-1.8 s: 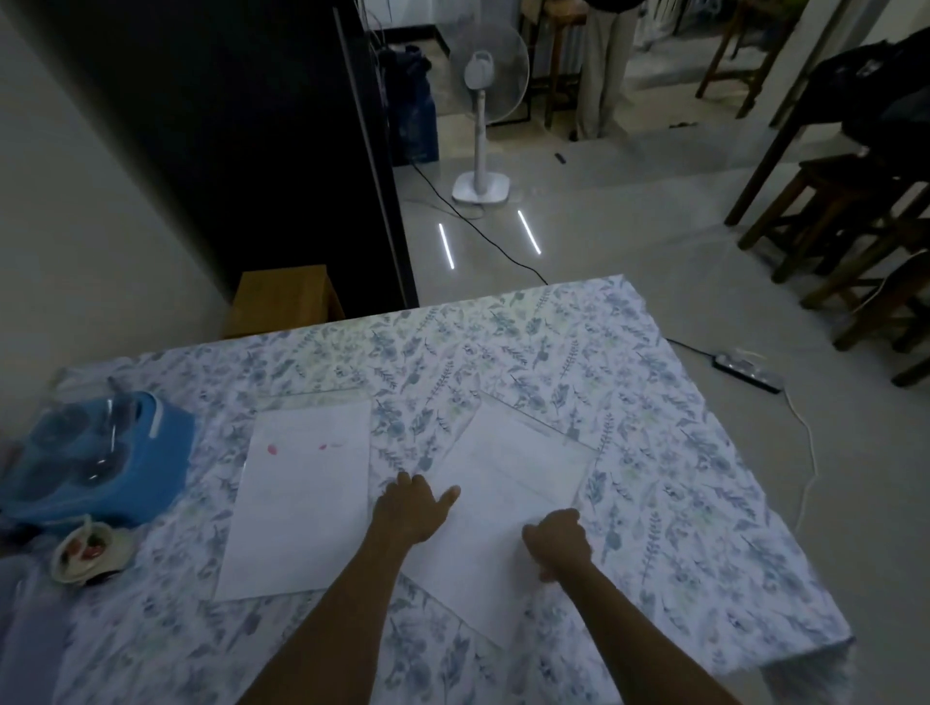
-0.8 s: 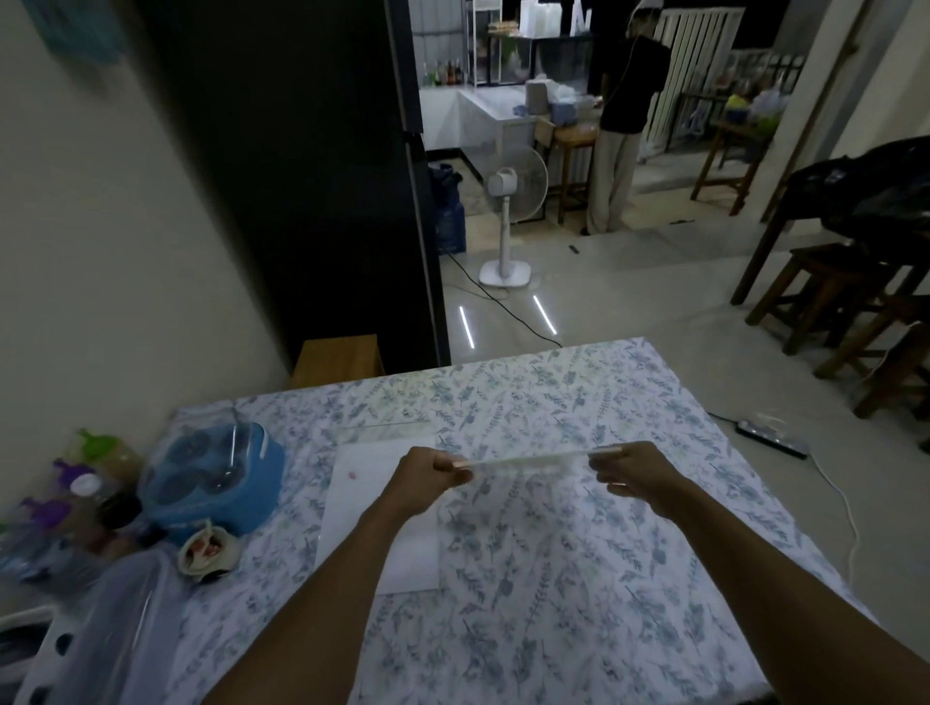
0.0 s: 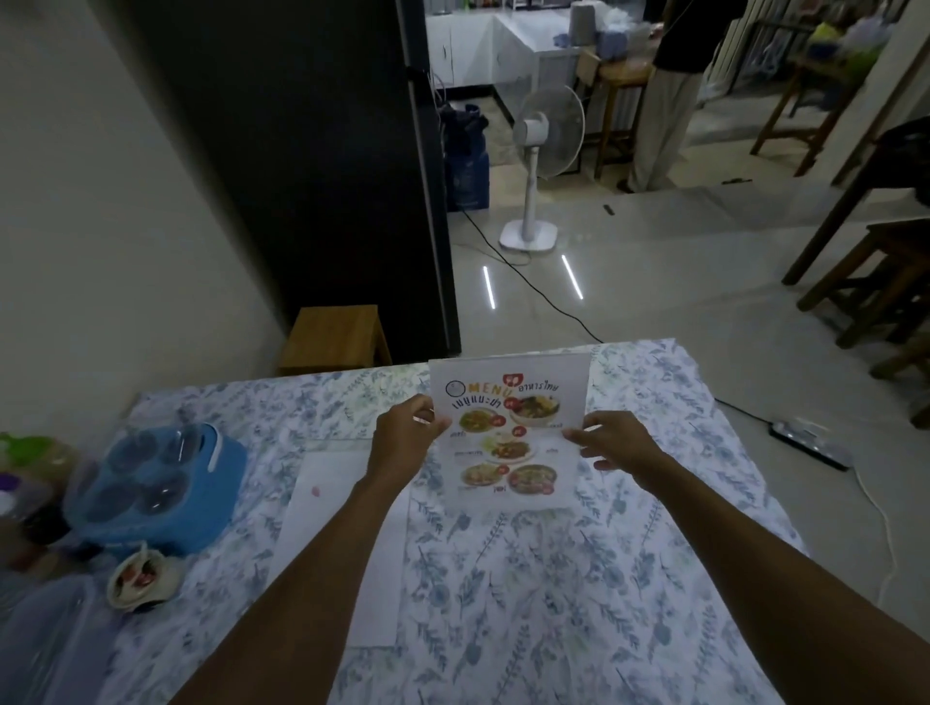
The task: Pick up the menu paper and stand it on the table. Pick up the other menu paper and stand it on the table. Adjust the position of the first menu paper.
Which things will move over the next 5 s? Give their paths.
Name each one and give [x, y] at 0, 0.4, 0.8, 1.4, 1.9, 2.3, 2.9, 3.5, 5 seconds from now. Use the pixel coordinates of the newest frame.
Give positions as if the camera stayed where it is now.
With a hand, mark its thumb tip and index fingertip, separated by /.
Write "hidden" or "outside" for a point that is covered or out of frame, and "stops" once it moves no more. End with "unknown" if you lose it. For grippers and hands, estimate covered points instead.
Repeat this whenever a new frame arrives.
Chinese food menu in clear stand: [340, 535] [340, 535] [340, 535] [340, 535] [321, 536] [303, 543] [307, 499] [312, 482] [305, 476]
left hand: [450, 420]/[440, 421] [430, 461]/[404, 425] [298, 556]/[276, 525] [282, 618]/[250, 590] [194, 600]/[222, 578] [183, 581]/[184, 573] [207, 481]/[198, 482] [219, 459]/[211, 462] [469, 493]/[424, 453]
right hand: [568, 432]/[577, 437] [546, 470]/[588, 437] [390, 550]/[442, 500] [370, 596]/[405, 566] [401, 581]/[379, 567] [370, 544]/[374, 536] [361, 453]/[372, 445] [364, 436]/[374, 428] [571, 496]/[597, 474]

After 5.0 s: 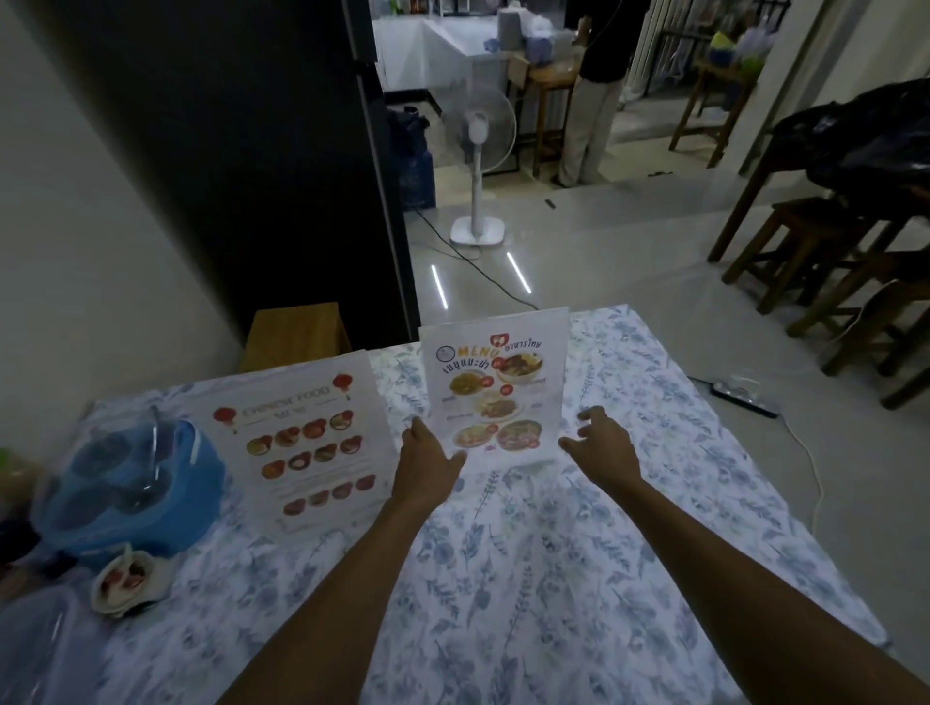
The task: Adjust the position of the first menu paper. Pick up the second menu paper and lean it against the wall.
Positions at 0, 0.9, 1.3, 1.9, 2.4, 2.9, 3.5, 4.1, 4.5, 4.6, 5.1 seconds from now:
Thai food menu in clear stand: [496, 390] [617, 263] [601, 263] stops
Chinese food menu in clear stand: [302, 451] [302, 451] [302, 451] [302, 451] [302, 451] [302, 451] [302, 451] [313, 437] [365, 372] [375, 351] [275, 313]
left hand: [465, 448]/[417, 418] [586, 279]/[568, 276] [574, 281]/[563, 280] [581, 276]/[554, 272] [570, 286]/[536, 280] [471, 407]/[433, 385] [219, 546]/[181, 537] [272, 467]/[257, 464] [320, 390]/[310, 379] [327, 371]/[320, 360] [212, 329]/[210, 324]
right hand: [559, 439]/[580, 419] [650, 289]/[654, 284] [634, 289]/[640, 286] [642, 295]/[650, 287] [626, 309]/[632, 299] [525, 405]/[532, 387] [413, 497]/[423, 465] [386, 460]/[383, 448] [426, 397]/[426, 387] [432, 382]/[436, 372] [320, 352]/[329, 345]

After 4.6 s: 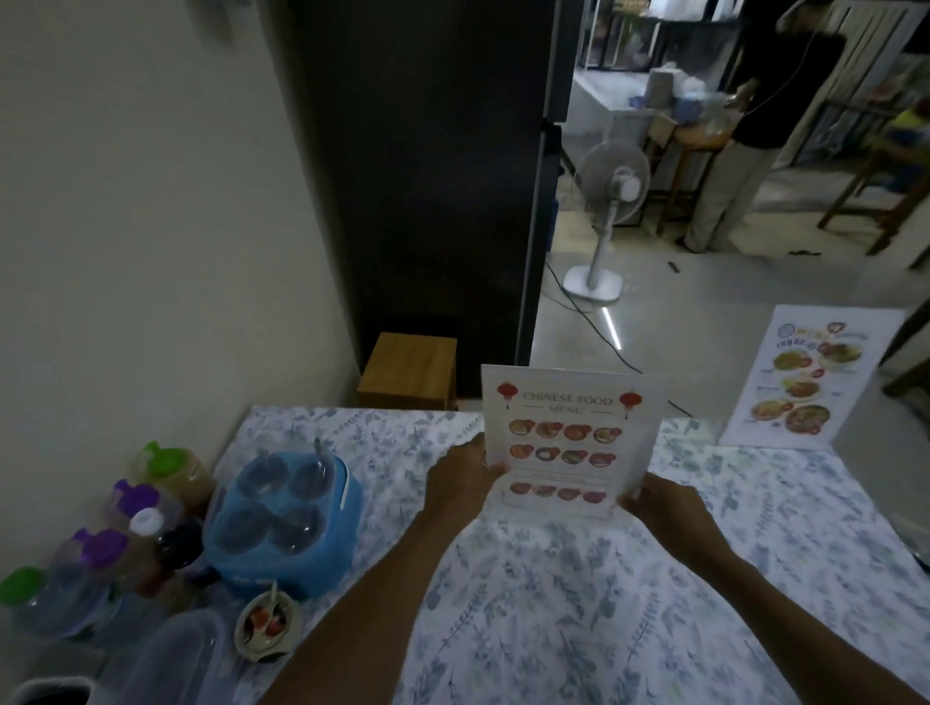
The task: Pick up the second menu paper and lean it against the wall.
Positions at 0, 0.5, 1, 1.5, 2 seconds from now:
Chinese food menu in clear stand: [564, 448] [457, 378] [297, 360] [267, 370] [259, 368]
left hand: [511, 459]/[498, 440] [395, 382]/[389, 373] [250, 375]/[246, 371] [219, 405]/[218, 413] [231, 391]/[226, 403]
right hand: [619, 497]/[619, 482] [492, 427]/[498, 419] [339, 394]/[345, 399] [315, 405]/[321, 405] [309, 405]/[317, 403]

